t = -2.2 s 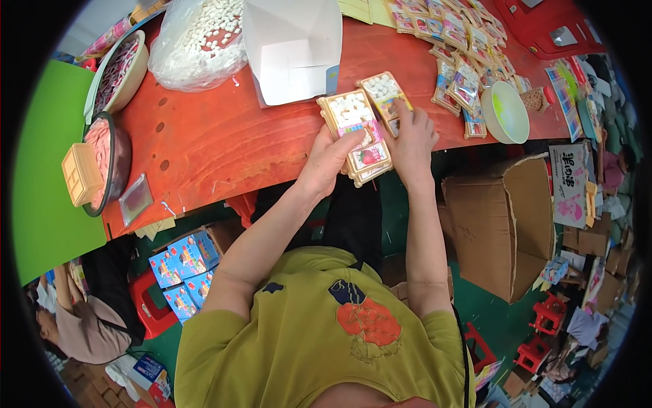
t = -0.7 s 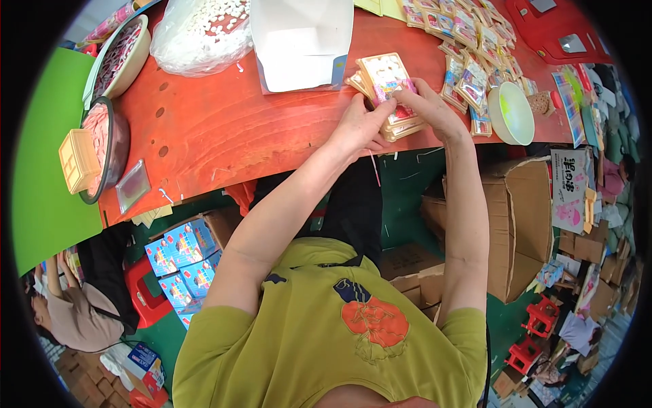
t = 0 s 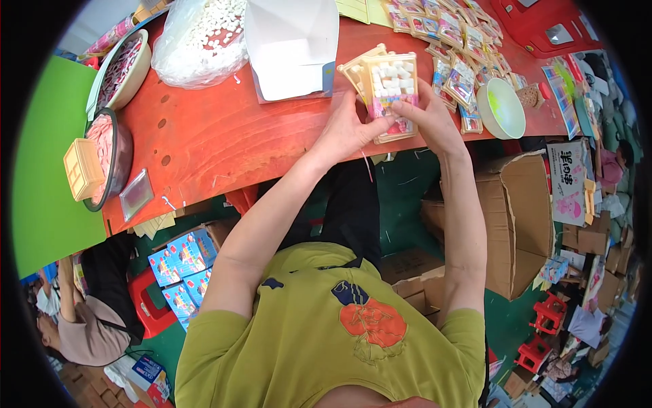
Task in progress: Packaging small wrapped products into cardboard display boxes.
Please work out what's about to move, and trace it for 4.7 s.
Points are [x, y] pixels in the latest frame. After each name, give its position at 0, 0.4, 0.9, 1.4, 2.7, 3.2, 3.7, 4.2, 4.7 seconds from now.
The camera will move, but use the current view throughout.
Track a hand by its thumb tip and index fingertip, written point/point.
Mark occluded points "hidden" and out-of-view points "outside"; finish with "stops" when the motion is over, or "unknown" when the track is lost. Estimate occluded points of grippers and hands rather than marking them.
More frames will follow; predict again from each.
white and blue cardboard display box: [291, 53] [291, 53] [291, 53] [291, 53] [291, 53] [291, 53] [291, 53] [252, 34] [270, 47]
stack of wrapped candy trays: [387, 94] [390, 127] [399, 118] [394, 108] [379, 99] [365, 122] [288, 56] [259, 28] [291, 55]
left hand: [395, 114]/[372, 91] [374, 140]/[376, 94] [389, 140]/[385, 96] [388, 135]/[375, 93] [393, 125]/[392, 95] [367, 169]/[364, 108] [264, 81]/[265, 47] [240, 74]/[251, 59] [265, 115]/[264, 97]
right hand: [394, 103]/[397, 77] [381, 145]/[397, 97] [368, 145]/[402, 90] [390, 137]/[407, 80] [420, 94]/[431, 80] [355, 155]/[364, 112] [290, 69]/[294, 53] [277, 12]/[278, 12] [296, 44]/[296, 46]

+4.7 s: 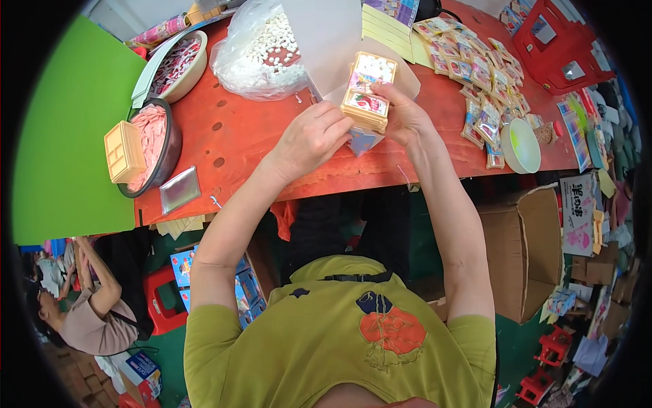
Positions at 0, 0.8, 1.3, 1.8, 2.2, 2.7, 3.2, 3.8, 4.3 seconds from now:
white and blue cardboard display box: [351, 82] [370, 99] [367, 100] [371, 99] [372, 98] [360, 99] [356, 104] [370, 95] [336, 95]
stack of wrapped candy trays: [369, 92] [362, 106] [355, 108] [358, 104] [356, 105] [356, 101] [353, 104] [332, 103] [332, 103]
left hand: [345, 137]/[350, 122] [335, 67]/[338, 78] [329, 80]/[334, 87] [324, 81]/[326, 77] [325, 86]/[328, 78] [319, 85]/[317, 75] [325, 88]/[318, 80] [322, 79]/[314, 70] [452, 214]/[455, 189]
right hand: [373, 83]/[366, 83] [359, 100]/[354, 100] [348, 108]/[362, 136] [369, 102]/[371, 121] [369, 103]/[380, 102] [379, 110]/[381, 104] [378, 107]/[375, 108] [410, 108]/[405, 110] [412, 125]/[414, 110]

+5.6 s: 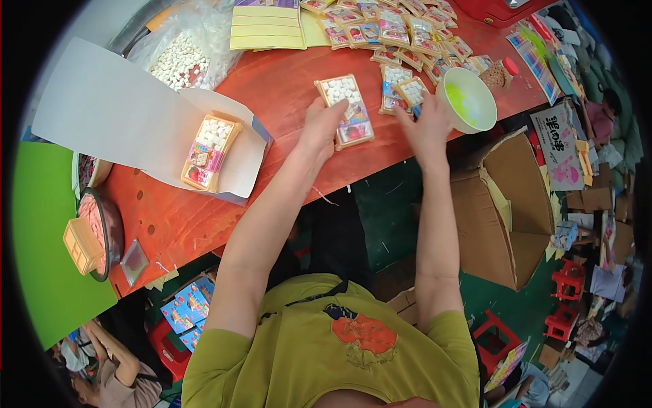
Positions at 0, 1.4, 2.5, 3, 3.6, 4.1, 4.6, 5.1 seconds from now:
stack of wrapped candy trays: [344, 110] [324, 131] [317, 131] [332, 120] [324, 127] [318, 133] [328, 137] [337, 104]
left hand: [346, 100]/[348, 94] [315, 123]/[322, 113] [310, 122]/[312, 113] [320, 109]/[329, 100] unknown
right hand: [391, 112]/[416, 94] [331, 148]/[339, 115] [357, 72]/[352, 79] [356, 127]/[351, 117] [370, 38]/[398, 37] [371, 40]/[400, 37] [338, 162]/[347, 126] [385, 91]/[348, 84]

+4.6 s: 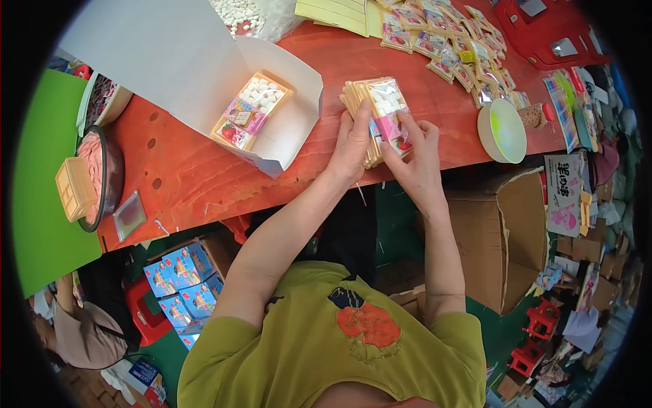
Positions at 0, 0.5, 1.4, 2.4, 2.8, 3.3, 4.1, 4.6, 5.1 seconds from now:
stack of wrapped candy trays: [252, 110] [252, 110] [252, 110] [248, 117] [256, 81] [240, 86] [242, 78] [241, 72] [239, 65]
stack of wrapped candy trays: [379, 119] [395, 90] [382, 124] [326, 157] [314, 151] [337, 130] [305, 140] [323, 140] [298, 135]
left hand: [369, 104]/[374, 98] [400, 120]/[373, 74] [389, 146]/[382, 107] [246, 104]/[246, 94] [260, 120]/[259, 118] [240, 120]/[242, 116] [256, 110]/[273, 105] [255, 102]/[263, 102] [251, 103]/[266, 90]
right hand: [385, 145]/[401, 113] [444, 92]/[405, 75] [396, 133]/[390, 108] [338, 153]/[330, 144] [314, 141]/[313, 148] [347, 129]/[346, 109] [316, 126]/[305, 132] [339, 122]/[324, 125] [332, 113]/[299, 116]

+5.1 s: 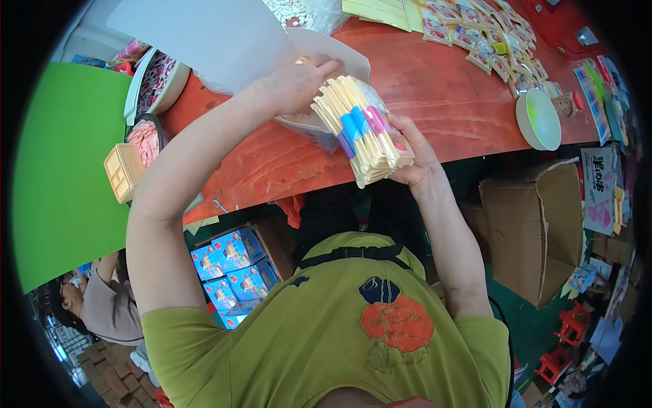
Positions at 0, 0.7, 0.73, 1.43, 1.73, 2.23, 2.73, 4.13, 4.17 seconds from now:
white and blue cardboard display box: [311, 76] [311, 76] [301, 92] [264, 109] [262, 117] [269, 112] [275, 109] [285, 106] [284, 105]
stack of wrapped candy trays: [303, 65] [303, 82] stops
stack of wrapped candy trays: [362, 131] [388, 135] [390, 130] [257, 111] [264, 127] [265, 117] [264, 116] [272, 138] [273, 138]
left hand: [315, 99]/[329, 88] [301, 85]/[302, 82] [301, 85]/[300, 81] [262, 159]/[228, 150] [255, 162]/[229, 155] [259, 163]/[233, 153] [313, 167]/[296, 151] [298, 175]/[287, 170] [298, 176]/[287, 170]
right hand: [391, 113]/[362, 114] [407, 124]/[387, 121] [408, 121]/[390, 114] [271, 124]/[264, 78] [258, 130]/[260, 109] [259, 122]/[260, 107] [254, 119]/[264, 104] [260, 144]/[266, 122] [261, 144]/[268, 121]

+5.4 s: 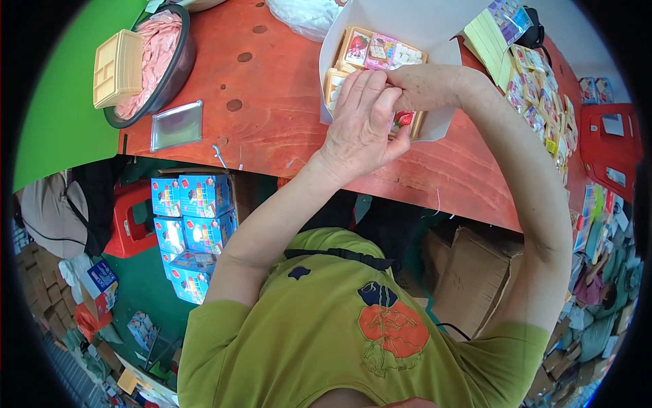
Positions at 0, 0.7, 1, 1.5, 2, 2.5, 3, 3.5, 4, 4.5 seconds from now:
white and blue cardboard display box: [387, 71] [387, 71] [387, 71] [387, 71] [398, 83] [391, 93] [385, 91] [386, 91] [390, 91] [389, 102]
stack of wrapped candy trays: [381, 52] [381, 52] [381, 52] [385, 54] [381, 69] stops
stack of wrapped candy trays: [373, 102] [379, 99] [383, 97] [389, 106] [381, 118] [377, 124] [368, 121] [365, 119] [365, 117] [369, 122]
left hand: [402, 124]/[399, 88] [405, 101]/[395, 67] [411, 97]/[402, 69] [414, 103]/[404, 92] [410, 99]/[392, 101] [406, 113]/[393, 103] [395, 123]/[391, 122] [397, 126]/[394, 115] [338, 130]/[320, 108] [324, 118]/[321, 96]
right hand: [381, 108]/[378, 90] [400, 83]/[390, 84] [405, 77]/[404, 77] [423, 79]/[401, 56] [411, 166]/[419, 157] [412, 180]/[411, 171] [413, 179]/[412, 170] [417, 118]/[415, 108] [377, 107]/[389, 100] [379, 108]/[382, 106]

